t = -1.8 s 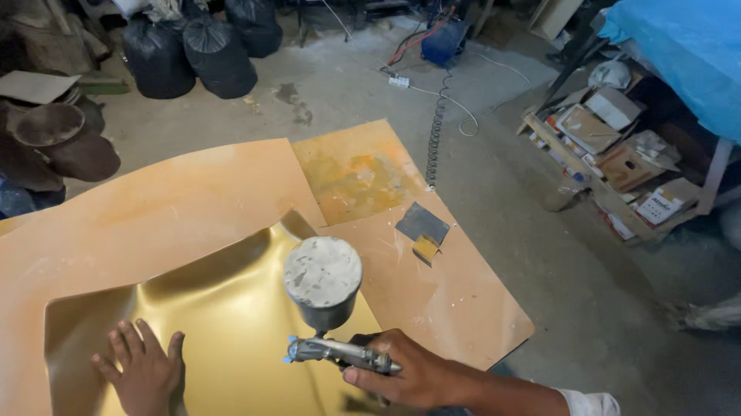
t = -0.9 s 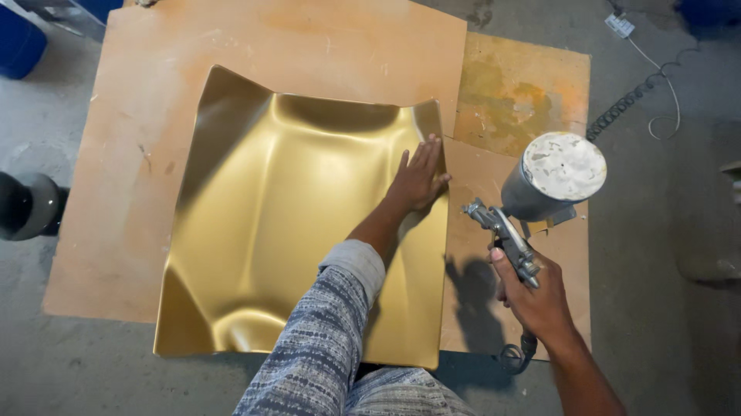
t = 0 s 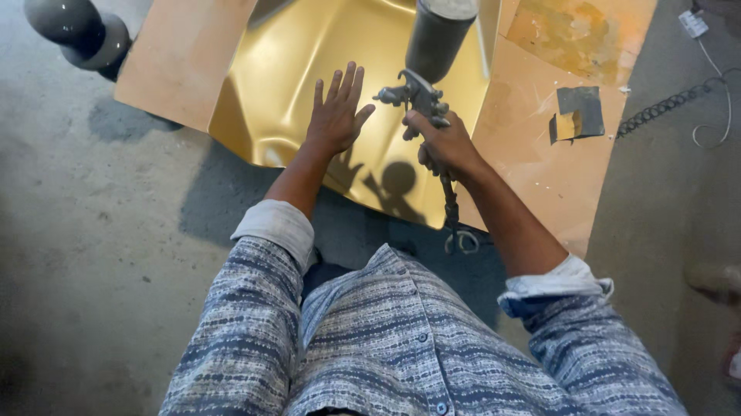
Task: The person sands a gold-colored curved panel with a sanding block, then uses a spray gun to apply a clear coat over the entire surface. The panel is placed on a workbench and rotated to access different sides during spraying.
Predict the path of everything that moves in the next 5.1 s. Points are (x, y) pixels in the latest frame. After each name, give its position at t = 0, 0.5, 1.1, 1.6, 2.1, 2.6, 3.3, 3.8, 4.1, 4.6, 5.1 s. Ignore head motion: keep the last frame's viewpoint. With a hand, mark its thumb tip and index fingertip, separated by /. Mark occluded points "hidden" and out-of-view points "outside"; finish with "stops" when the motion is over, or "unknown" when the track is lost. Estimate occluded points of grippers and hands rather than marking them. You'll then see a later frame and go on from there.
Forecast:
gold curved panel: (353, 75) (353, 75) (353, 75) (353, 75) (353, 75) (381, 45) (379, 46) (353, 87) (350, 89) (362, 90) (354, 78)
metal spray gun with paint cup: (423, 90) (412, 238) (345, 261) (354, 267) (386, 301) (504, 286) (369, 260) (547, 261) (611, 172) (495, 140) (369, 166)
coiled air hose: (462, 240) (380, 343) (366, 271) (374, 273) (411, 320) (448, 352) (416, 316) (486, 341) (547, 267) (493, 230) hidden
left hand: (380, 102)/(365, 58) (341, 135)/(336, 97) (237, 139)/(222, 101) (303, 187)/(307, 190) (337, 176)/(350, 158) (333, 107)/(340, 108) (332, 110)/(338, 114) (299, 178)/(316, 170) (302, 193)/(313, 187) (360, 162)/(362, 131) (255, 102)/(219, 69)
right hand: (409, 113)/(411, 132) (393, 261)/(389, 257) (329, 282)/(333, 279) (341, 289)/(345, 283) (373, 322)/(373, 321) (482, 295)/(477, 293) (353, 275)/(363, 292) (530, 274)/(519, 274) (591, 182)/(577, 186) (480, 155)/(477, 167) (364, 187)/(360, 193)

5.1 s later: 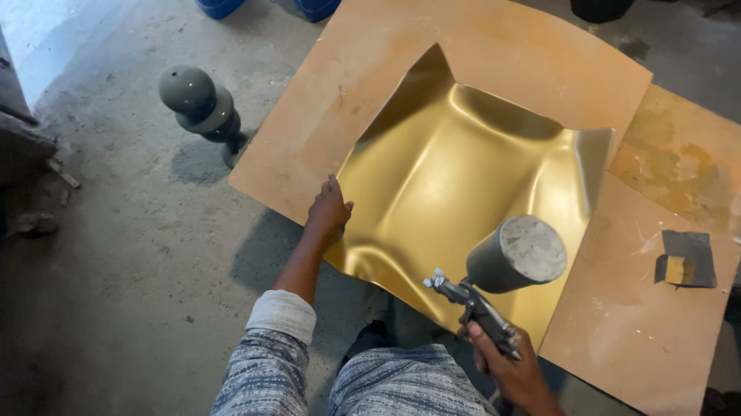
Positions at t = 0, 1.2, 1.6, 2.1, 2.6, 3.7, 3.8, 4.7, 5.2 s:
gold curved panel: (457, 196) (476, 211) stops
metal spray gun with paint cup: (477, 303) (549, 318) (600, 319) outside (691, 218) (569, 278) (572, 286) (632, 312) (647, 334)
left hand: (355, 201)/(328, 167) (364, 210)/(369, 203) (401, 310)/(403, 305) outside/(535, 355) outside outside outside outside outside
right hand: (472, 327)/(462, 326) (532, 338)/(518, 334) (582, 351)/(559, 337) outside/(719, 309) (659, 260)/(627, 247) (569, 313)/(561, 322) (581, 319)/(567, 323) (615, 344)/(621, 368) (630, 363)/(631, 382)

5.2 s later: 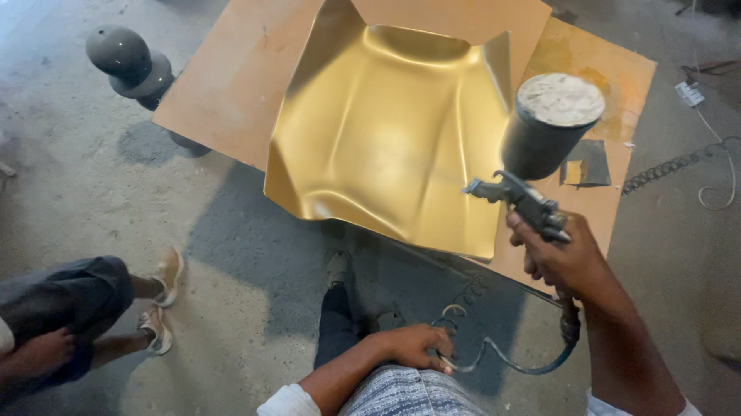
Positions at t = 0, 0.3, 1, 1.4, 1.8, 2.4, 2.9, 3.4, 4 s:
metal spray gun with paint cup: (523, 193) (631, 169) (464, 294) (597, 296) (554, 348) outside outside (697, 375) (660, 255)
gray and yellow sandpaper: (586, 164) (586, 164) (586, 164) (586, 164) (586, 164) (586, 164) (586, 164) (586, 173) (572, 192)
coiled air hose: (461, 358) (476, 369) (429, 408) outside outside outside outside (602, 367) (639, 361)
left hand: (450, 377)/(453, 362) (470, 385)/(474, 372) (414, 409)/(428, 394) outside outside outside (570, 260)/(601, 203) (574, 188)/(568, 150) (572, 197)/(549, 170)
right hand: (511, 220)/(517, 243) (604, 189)/(608, 215) (460, 326)/(456, 333) (568, 308)/(567, 326) (530, 374)/(529, 390) outside outside (689, 373)/(671, 355) (653, 278)/(630, 272)

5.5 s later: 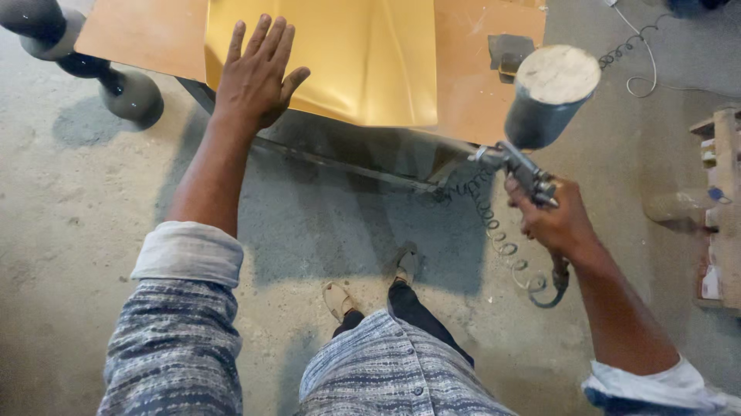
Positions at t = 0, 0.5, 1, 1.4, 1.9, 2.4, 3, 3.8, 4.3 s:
metal spray gun with paint cup: (521, 159) (580, 148) (425, 192) (441, 148) (413, 128) (335, 117) (361, 84) (409, 14) (275, 35)
coiled air hose: (527, 281) (541, 272) (475, 287) (467, 244) (438, 224) (375, 202) (372, 177) (396, 130) (330, 124)
left hand: (306, 67)/(287, 22) (284, 64)/(264, 18) (252, 66)/(224, 18) (221, 74)/(188, 26) (178, 57)/(140, 9) outside outside outside outside
right hand: (511, 185)/(515, 202) (564, 168)/(563, 180) (419, 216)/(421, 220) (430, 166)/(434, 182) (401, 148)/(407, 155) (325, 140)/(336, 148) (348, 104)/(354, 113) (393, 26)/(401, 48) (266, 56)/(277, 63)

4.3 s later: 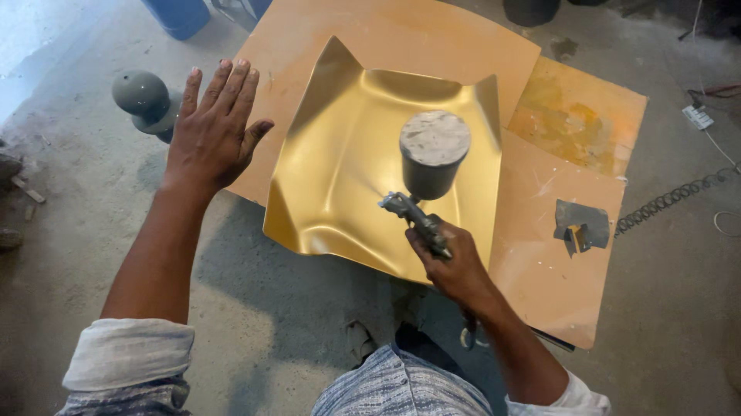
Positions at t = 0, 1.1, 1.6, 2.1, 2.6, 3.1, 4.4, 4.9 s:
metal spray gun with paint cup: (421, 214) (387, 133) (510, 152) (603, 296) outside (311, 398) (405, 218) (273, 79)
coiled air hose: (471, 336) (442, 300) (460, 319) (474, 386) outside outside (245, 271) (164, 170)
left hand: (271, 121)/(251, 72) (290, 107)/(279, 65) (323, 159)/(308, 126) (323, 231)/(312, 192) (362, 350)/(373, 318) (267, 295)/(291, 267) (254, 26)/outside (254, 29)/outside
right hand: (408, 237)/(416, 241) (376, 156)/(380, 165) (484, 147)/(489, 164) (577, 305)/(574, 292) outside/(488, 411) (280, 411)/(292, 381) (383, 202)/(371, 233) (246, 79)/(256, 113)

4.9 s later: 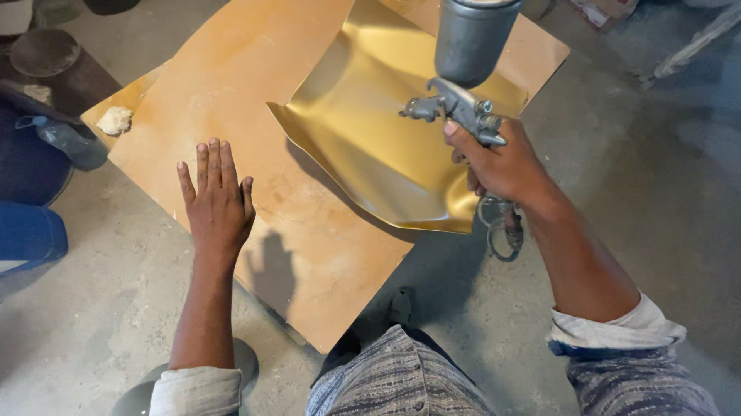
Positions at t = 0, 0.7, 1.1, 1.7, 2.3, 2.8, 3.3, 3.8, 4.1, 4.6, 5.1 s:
metal spray gun with paint cup: (463, 104) (619, 142) (539, 174) (497, 203) (629, 235) (502, 256) (561, 266) (556, 233) (593, 166) (543, 153) (492, 168)
coiled air hose: (498, 229) (546, 260) (527, 272) (544, 316) (590, 315) (550, 350) (554, 315) (594, 299) (587, 222) (617, 188) (557, 169)
left hand: (248, 179)/(223, 143) (263, 174)/(242, 139) (275, 167)/(252, 129) (315, 200)/(295, 166) (349, 226)/(331, 192) (327, 234)/(308, 203) (316, 237)/(293, 209) (313, 232)/(272, 217) (325, 195)/(288, 182) (372, 228)/(340, 228) (413, 305)/(384, 321)
right hand: (450, 129)/(455, 146) (592, 154)/(592, 178) (527, 189)/(529, 209) (489, 228)/(490, 242) (608, 249)/(609, 265) (499, 284)/(499, 294) (551, 284)/(555, 299) (561, 254)/(555, 255) (588, 184)/(592, 199) (549, 168)/(562, 175) (506, 182)/(506, 186)

